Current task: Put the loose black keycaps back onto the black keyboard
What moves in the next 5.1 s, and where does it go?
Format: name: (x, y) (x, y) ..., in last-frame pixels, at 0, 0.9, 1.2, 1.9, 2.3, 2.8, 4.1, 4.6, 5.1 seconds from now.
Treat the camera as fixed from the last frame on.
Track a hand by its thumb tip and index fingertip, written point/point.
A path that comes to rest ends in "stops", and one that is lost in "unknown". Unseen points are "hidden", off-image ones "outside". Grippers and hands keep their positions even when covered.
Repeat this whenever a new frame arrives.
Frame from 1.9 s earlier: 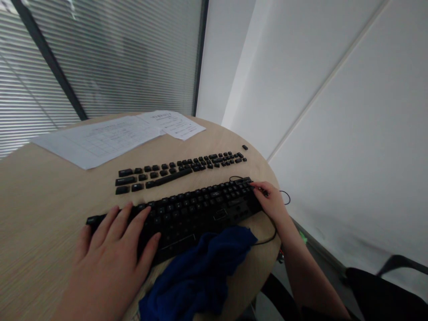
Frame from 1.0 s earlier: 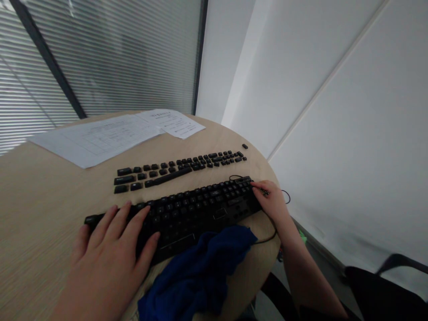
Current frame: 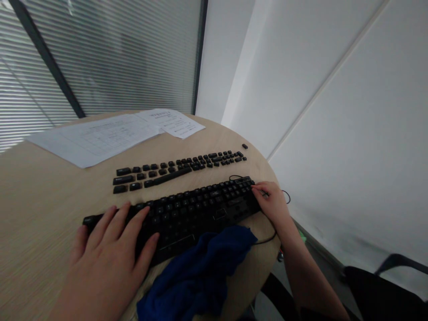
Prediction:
small black keycap: (245, 146) (245, 146) (245, 146) (245, 146) (242, 146) (259, 184) (255, 187) stops
right hand: (254, 189)/(251, 189) (261, 191)/(252, 190) (257, 191)/(249, 189) (246, 147)/(249, 147) (243, 146)/(246, 146) (259, 187)/(260, 185) (258, 192)/(254, 189) stops

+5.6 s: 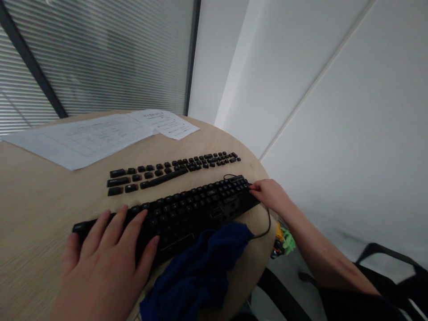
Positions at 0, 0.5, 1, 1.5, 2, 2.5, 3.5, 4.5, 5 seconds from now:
wide black keycap: (118, 173) (118, 173) (118, 173) (118, 173) (118, 173) (117, 180) (109, 175) (58, 304) (78, 275)
left hand: (149, 236)/(144, 211) (149, 235)/(142, 211) (148, 232)/(140, 211) (151, 239)/(142, 213) (103, 176)/(106, 173) (114, 178)/(115, 176) (108, 178)/(109, 177) (56, 314)/(64, 295) (73, 287)/(88, 265)
right hand: (253, 191)/(251, 191) (262, 192)/(250, 186) (258, 192)/(247, 185) (254, 186)/(245, 182) (196, 187)/(182, 187) (201, 193)/(190, 196) (193, 196)/(184, 201) (193, 204)/(184, 209) (191, 208)/(182, 214)

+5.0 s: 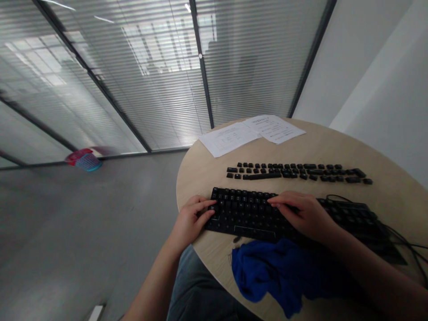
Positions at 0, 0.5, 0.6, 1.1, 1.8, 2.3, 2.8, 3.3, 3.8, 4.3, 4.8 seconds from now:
small black keycap: (239, 165) (239, 165) (239, 165) (239, 165) (239, 165) (239, 165) (239, 165) (239, 165) (239, 164) (233, 159) (226, 212)
left hand: (212, 210)/(217, 204) (212, 209)/(217, 202) (212, 209)/(216, 203) (206, 213)/(216, 213) (205, 212)/(217, 213) (198, 214)/(210, 208) (202, 216)/(215, 209) (204, 217)/(216, 212) (203, 216)/(215, 210) (203, 216)/(213, 206) (202, 215)/(210, 207)
right hand: (279, 204)/(269, 205) (278, 204)/(268, 205) (278, 204)/(268, 205) (277, 205)/(268, 205) (272, 202)/(265, 203) (272, 203)/(265, 204) (273, 203)/(265, 203) (250, 171)/(245, 171) (241, 164)/(240, 162) (235, 162)/(235, 160) (228, 214)/(225, 212)

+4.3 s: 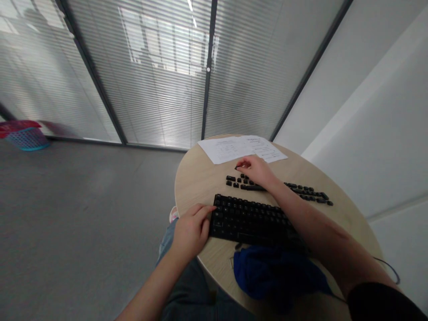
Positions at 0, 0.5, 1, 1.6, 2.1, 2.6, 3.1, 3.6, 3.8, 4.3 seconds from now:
small black keycap: (236, 168) (227, 216) (224, 217) (226, 214) (227, 217) (228, 216) stops
left hand: (205, 218)/(215, 209) (205, 217)/(213, 210) (214, 226)/(221, 222) (219, 230)/(228, 219) (219, 230)/(227, 219) (219, 231)/(227, 218) (218, 230)/(221, 210) (219, 230)/(221, 211) (220, 230)/(225, 214) (222, 230)/(227, 216)
right hand: (238, 171)/(237, 169) (230, 218)/(226, 217) (228, 217)/(225, 218) (229, 214)/(227, 215) (229, 220)/(228, 218) (229, 219)/(230, 216) (231, 216)/(231, 214) (230, 216)/(230, 215) (230, 217)/(230, 215) (235, 215)/(232, 212)

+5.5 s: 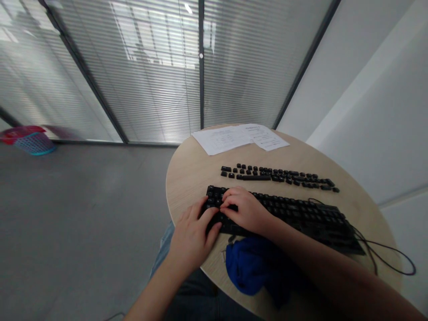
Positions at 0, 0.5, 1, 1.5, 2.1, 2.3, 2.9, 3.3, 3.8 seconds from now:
small black keycap: (239, 165) (239, 165) (239, 165) (235, 163) (226, 205) (226, 209) stops
left hand: (216, 223)/(217, 212) (216, 223)/(218, 209) (213, 224)/(220, 212) (213, 224)/(219, 211) (213, 224)/(220, 218) (213, 225)/(220, 219) (213, 226)/(220, 223) stops
right hand: (223, 209)/(223, 212) (244, 174)/(242, 175) (244, 164)/(241, 163) (239, 163)/(237, 162) (233, 208)/(231, 208) (233, 209)/(231, 210) stops

